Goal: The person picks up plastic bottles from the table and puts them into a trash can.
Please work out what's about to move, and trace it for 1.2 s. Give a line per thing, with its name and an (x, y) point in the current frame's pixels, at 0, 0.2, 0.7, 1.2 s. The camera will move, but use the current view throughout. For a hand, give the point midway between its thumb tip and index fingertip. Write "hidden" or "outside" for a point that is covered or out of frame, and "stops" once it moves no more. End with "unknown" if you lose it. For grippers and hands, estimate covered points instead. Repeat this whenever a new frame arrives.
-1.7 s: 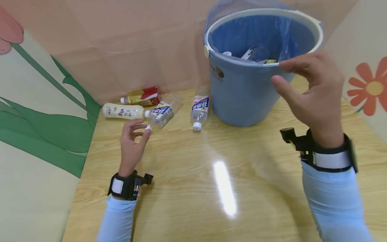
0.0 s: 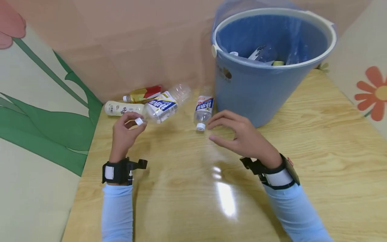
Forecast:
clear bottle with blue and yellow label: (164, 105) (180, 113) (191, 128) hidden
left hand: (154, 121) (158, 126) (161, 137) unknown
right hand: (219, 134) (229, 121) (237, 123) unknown

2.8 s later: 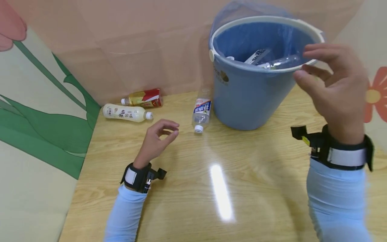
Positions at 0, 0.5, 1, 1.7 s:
clear bottle with blue and orange label: (202, 110) (202, 110) (203, 111) (191, 104)
left hand: (188, 129) (206, 120) (211, 120) (188, 113)
right hand: (309, 66) (260, 120) (253, 128) (257, 126)

